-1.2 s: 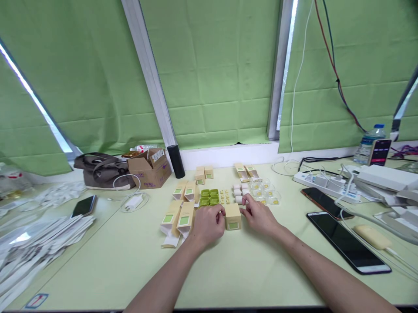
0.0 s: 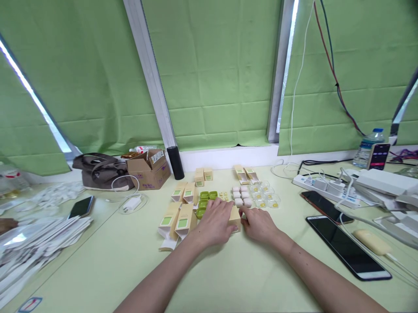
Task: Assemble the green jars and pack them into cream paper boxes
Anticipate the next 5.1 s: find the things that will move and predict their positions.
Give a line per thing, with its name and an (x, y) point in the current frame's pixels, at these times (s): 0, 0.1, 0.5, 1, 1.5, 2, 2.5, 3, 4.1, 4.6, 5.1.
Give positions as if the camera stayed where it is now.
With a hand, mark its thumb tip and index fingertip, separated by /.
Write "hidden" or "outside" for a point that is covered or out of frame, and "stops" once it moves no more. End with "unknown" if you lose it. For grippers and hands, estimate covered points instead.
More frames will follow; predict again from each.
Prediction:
closed cream paper box: (234, 218) (235, 219) (221, 180) (211, 182) (209, 177) stops
green jar shell: hidden hidden (213, 212) (213, 212) (213, 212) (213, 212) (213, 212) (213, 212) (215, 212) (229, 209) (232, 210)
left hand: (236, 226)/(237, 209) (234, 226)/(236, 213) (217, 185)/(222, 175) (209, 182)/(212, 178) (215, 191)/(216, 184) (221, 189)/(216, 182) (220, 186)/(215, 180) (230, 191)/(226, 180) (202, 221)/(208, 224) (219, 220)/(225, 222) (221, 215)/(229, 202)
right hand: (246, 220)/(242, 217) (246, 220)/(242, 217) (245, 220)/(241, 217) (244, 220)/(241, 216) (244, 220)/(241, 217) (243, 221)/(240, 217) (243, 221)/(240, 217) (243, 220)/(240, 217) (242, 221)/(238, 218) (235, 217)/(231, 204) (234, 218)/(233, 208)

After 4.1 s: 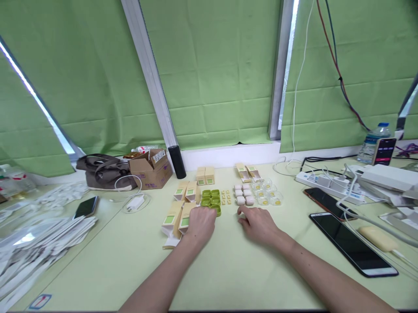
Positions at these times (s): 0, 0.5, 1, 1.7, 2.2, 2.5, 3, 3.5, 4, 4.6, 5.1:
green jar shell: (217, 210) (231, 207) (234, 208) (231, 203) (232, 206) (233, 214) (222, 199) (218, 196) (219, 197) stops
small yellow ring piece: (229, 203) hidden hidden hidden hidden hidden hidden hidden hidden hidden (240, 198)
left hand: (204, 219)/(210, 223) (221, 218)/(227, 220) (223, 213)/(231, 200) (228, 205)/(226, 198) (224, 206)/(225, 198) (232, 223)/(239, 203) (224, 205)/(224, 194) (217, 199)/(219, 195) (219, 204)/(216, 189) (223, 206)/(214, 193) (225, 207)/(215, 193)
right hand: (244, 219)/(241, 216) (237, 215)/(233, 202) (236, 216)/(235, 206) (236, 212)/(236, 197) (237, 211)/(234, 202) (237, 214)/(231, 209) (239, 214)/(235, 218) (238, 219)/(230, 211) (236, 210)/(232, 212) (237, 215)/(234, 219) (244, 198)/(241, 198)

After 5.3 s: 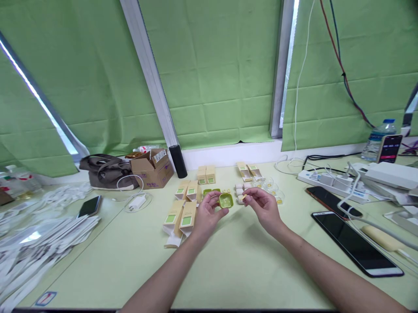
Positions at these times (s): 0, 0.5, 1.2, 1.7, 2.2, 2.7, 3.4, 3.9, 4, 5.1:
green jar shell: (226, 201) (231, 206) (233, 208) (233, 211) (233, 211) (233, 212) (231, 207) (232, 206) (232, 206) (235, 202)
small yellow ring piece: (244, 197) (242, 199) (236, 206) (237, 210) (237, 210) hidden hidden (223, 202) hidden hidden
left hand: (230, 209)/(220, 195) (235, 214)/(226, 199) (235, 217)/(231, 201) (239, 220)/(235, 203) (238, 221)/(235, 204) (238, 222)/(236, 205) (234, 215)/(231, 199) (231, 213)/(226, 195) (232, 215)/(229, 198) (224, 206)/(225, 202)
right hand: (246, 196)/(244, 196) (245, 202)/(247, 197) (242, 208)/(236, 207) (241, 211)/(236, 213) (241, 211)/(236, 214) (240, 211)/(236, 217) (241, 214)/(235, 199) (238, 214)/(235, 201) (238, 214)/(236, 205) (239, 208)/(238, 195)

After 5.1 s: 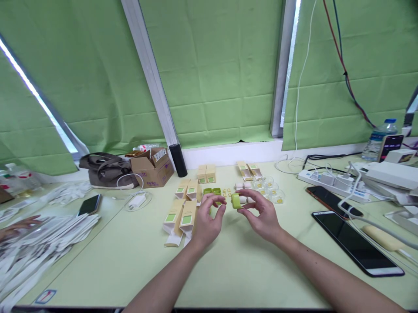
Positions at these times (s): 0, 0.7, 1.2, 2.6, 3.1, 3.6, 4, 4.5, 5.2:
left hand: (225, 205)/(226, 201) (231, 204)/(228, 208) (231, 204)/(228, 209) (229, 203)/(226, 207) (229, 202)/(226, 207) (226, 201)/(224, 205) (222, 202)/(219, 192) (234, 214)/(231, 198) (232, 214)/(232, 198)
right hand: (240, 207)/(239, 194) (238, 210)/(235, 198) (238, 210)/(235, 198) (238, 209)/(236, 197) (238, 209)/(237, 196) (239, 208)/(238, 195) (242, 205)/(240, 193) (240, 213)/(237, 202) (241, 214)/(234, 207)

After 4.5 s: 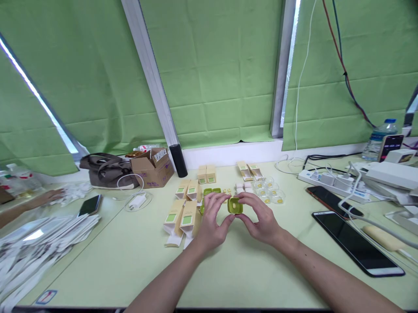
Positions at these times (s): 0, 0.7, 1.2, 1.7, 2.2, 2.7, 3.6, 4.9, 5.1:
green jar shell: (235, 205) (235, 205) (234, 206) (234, 205) (235, 206) (235, 205) (230, 210) (233, 207) (226, 202)
left hand: (234, 215)/(231, 198) (233, 214)/(232, 198) (231, 214)/(232, 199) (232, 214)/(232, 199) (233, 214)/(232, 199) (232, 214)/(232, 199) (224, 206)/(227, 221) (235, 216)/(233, 197) (225, 205)/(229, 195)
right hand: (240, 213)/(237, 202) (241, 214)/(234, 207) (241, 214)/(233, 207) (241, 213)/(235, 209) (242, 214)/(234, 209) (242, 214)/(234, 207) (238, 215)/(232, 200) (244, 200)/(236, 210) (249, 193)/(246, 202)

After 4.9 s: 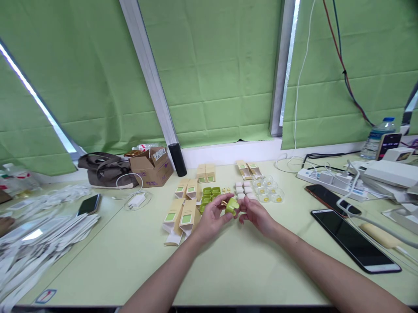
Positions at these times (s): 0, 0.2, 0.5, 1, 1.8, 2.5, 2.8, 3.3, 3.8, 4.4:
green jar shell: (232, 206) (224, 201) (219, 189) (218, 190) (224, 195) (226, 196) (227, 197) (228, 198) (230, 199) (231, 200)
white inner jar: hidden hidden (250, 197) (250, 195) (243, 196) (243, 197) (240, 197) stops
left hand: (234, 214)/(232, 196) (224, 204)/(228, 193) (214, 189)/(219, 190) (214, 188)/(217, 188) (219, 194)/(224, 192) (223, 196)/(226, 190) (225, 197)/(226, 190) (229, 198)/(228, 191) (237, 204)/(229, 195) (239, 205)/(230, 195)
right hand: (243, 199)/(235, 209) (248, 192)/(245, 201) (255, 190)/(254, 187) (253, 196)/(250, 192) (246, 202)/(241, 193) (243, 205)/(242, 187) (240, 204)/(239, 192) (238, 200)/(240, 194) stops

